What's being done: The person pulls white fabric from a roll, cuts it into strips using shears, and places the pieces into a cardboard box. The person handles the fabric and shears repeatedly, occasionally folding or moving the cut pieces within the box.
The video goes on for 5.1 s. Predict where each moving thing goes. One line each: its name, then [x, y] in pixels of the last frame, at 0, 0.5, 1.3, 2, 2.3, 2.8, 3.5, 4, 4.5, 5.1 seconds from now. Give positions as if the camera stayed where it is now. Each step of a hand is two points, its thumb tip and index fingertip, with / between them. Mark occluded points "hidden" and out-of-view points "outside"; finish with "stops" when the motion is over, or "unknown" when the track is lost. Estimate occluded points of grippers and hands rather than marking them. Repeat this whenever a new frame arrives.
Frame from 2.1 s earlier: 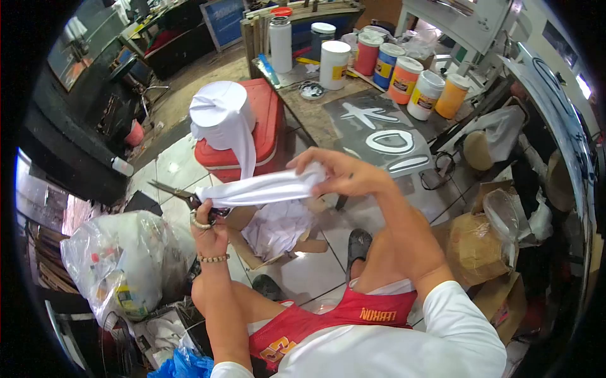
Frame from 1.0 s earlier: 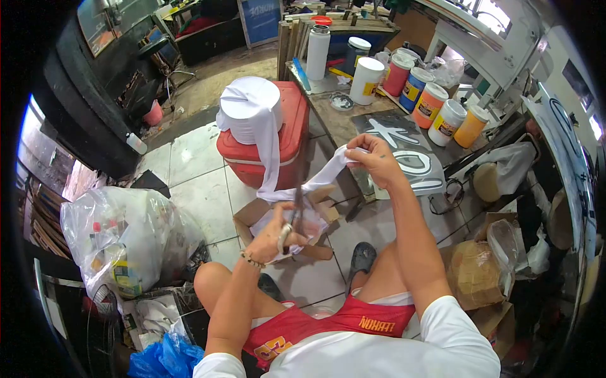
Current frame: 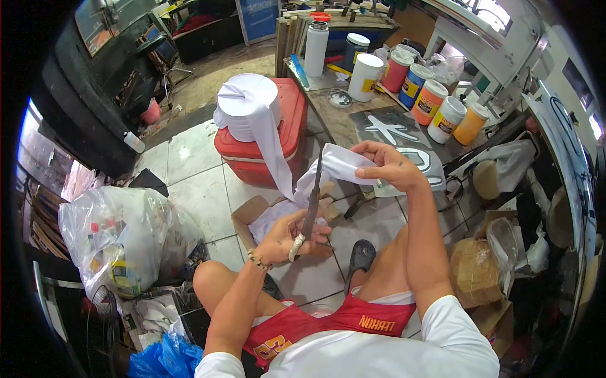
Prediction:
large metal shears: [312, 206] [317, 204] [312, 208] [279, 203] [236, 180] [306, 213] [306, 205] [313, 206] [314, 208] [308, 205]
long white fabric strip: [333, 163] [332, 164] [320, 177] [304, 188] [276, 187] [312, 171] [319, 159] [323, 164] [312, 179] [300, 182]
left hand: [317, 247]/[322, 212] [321, 250]/[325, 216] [319, 246]/[325, 210] [293, 222]/[290, 195] [256, 202]/[250, 180] [304, 247]/[314, 214] [313, 242]/[318, 206] [317, 246]/[322, 211] [316, 250]/[325, 208] [313, 243]/[319, 205]
right hand: [357, 169]/[349, 152] [337, 177]/[332, 169] [324, 183]/[308, 177] [310, 191]/[302, 185] [274, 215]/[278, 196] [324, 133]/[331, 135] [346, 170]/[342, 146] [329, 172]/[328, 166] [321, 173]/[308, 173] [314, 177]/[302, 178]

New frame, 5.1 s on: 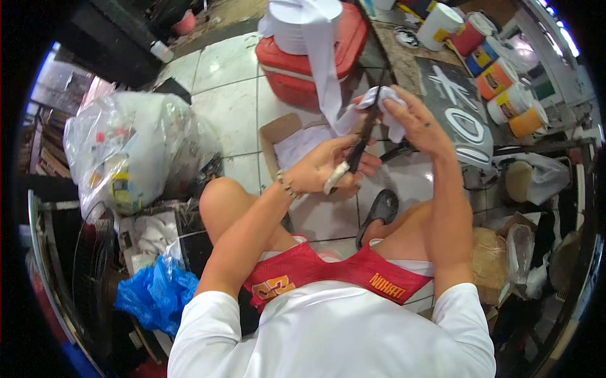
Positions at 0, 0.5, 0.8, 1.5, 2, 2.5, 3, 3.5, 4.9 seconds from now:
large metal shears: [365, 134] [357, 128] [303, 96] [359, 142] [373, 135] [365, 132] [370, 130] [365, 124] [285, 78]
long white fabric strip: [365, 104] [369, 103] [346, 116] [386, 90] [392, 96] [399, 94] [394, 92] [383, 93] [339, 92]
left hand: [361, 180]/[374, 138] [355, 168]/[364, 137] [321, 130]/[318, 90] [350, 178]/[364, 148] [364, 170]/[379, 146] [362, 177]/[371, 138] [363, 186]/[378, 138] [365, 182]/[375, 131] [307, 117]/[303, 86]
right hand: [385, 102]/[366, 101] [385, 101]/[375, 97] [347, 122]/[344, 113] [414, 65]/[428, 63] [424, 101]/[429, 80] [439, 85]/[409, 80] [399, 98]/[388, 88] [387, 104]/[368, 90] [323, 120]/[334, 110]

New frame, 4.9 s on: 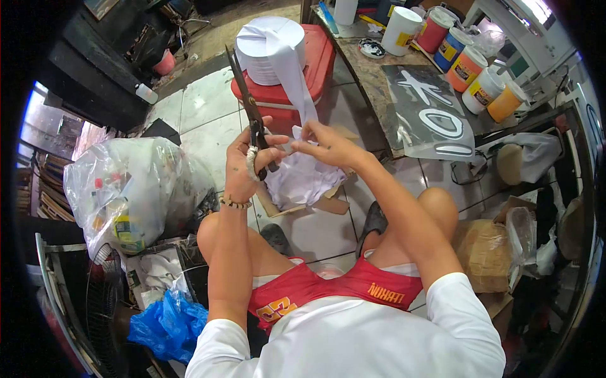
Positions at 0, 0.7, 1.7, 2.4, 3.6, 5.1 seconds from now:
large metal shears: [253, 115] [352, 161] [337, 156] [336, 151] [270, 117] [339, 150]
long white fabric strip: [307, 118] [362, 113] [341, 115] [340, 110] [313, 129] [360, 110]
left hand: [278, 148]/[271, 120] [347, 210]/[362, 169] [337, 205]/[347, 166] [334, 204]/[345, 165] [290, 154]/[287, 122] [341, 190]/[347, 156]
right hand: [296, 147]/[306, 135] [394, 100]/[400, 80] [364, 112]/[356, 116] [357, 112]/[349, 119] [307, 153]/[308, 140] [395, 110]/[390, 98]

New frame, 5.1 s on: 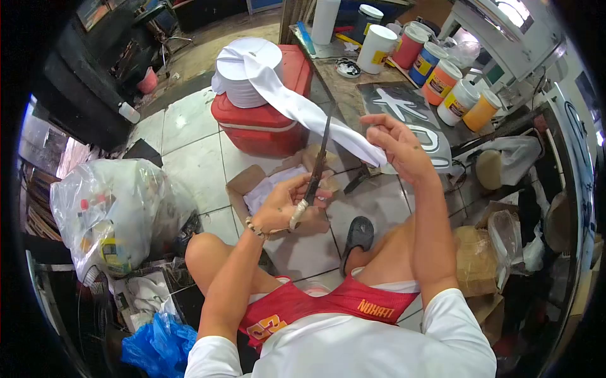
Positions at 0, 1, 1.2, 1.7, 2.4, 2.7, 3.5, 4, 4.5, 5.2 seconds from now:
large metal shears: [317, 172] [318, 176] [320, 183] [319, 177] [218, 140] [195, 136] [192, 142] [194, 146] [189, 141] [244, 149]
long white fabric strip: [336, 132] [316, 135] [320, 129] [310, 137] [272, 138] [280, 130] [193, 82] [262, 164] [254, 176] [288, 155]
left hand: [321, 211]/[325, 177] [322, 227]/[330, 176] [317, 229]/[327, 185] [322, 219]/[326, 180] [244, 173]/[232, 140] [225, 160]/[211, 138] [216, 151]/[205, 143] [217, 153]/[208, 146] [214, 149]/[205, 142] [262, 185]/[261, 154]
right hand: [370, 131]/[366, 119] [341, 156]/[319, 139] [348, 152]/[326, 135] [335, 161]/[317, 151] [273, 188]/[276, 168] [295, 154]/[309, 136] [270, 54]/[271, 57] [282, 214]/[291, 203] [258, 192]/[261, 179] [313, 148]/[311, 149]

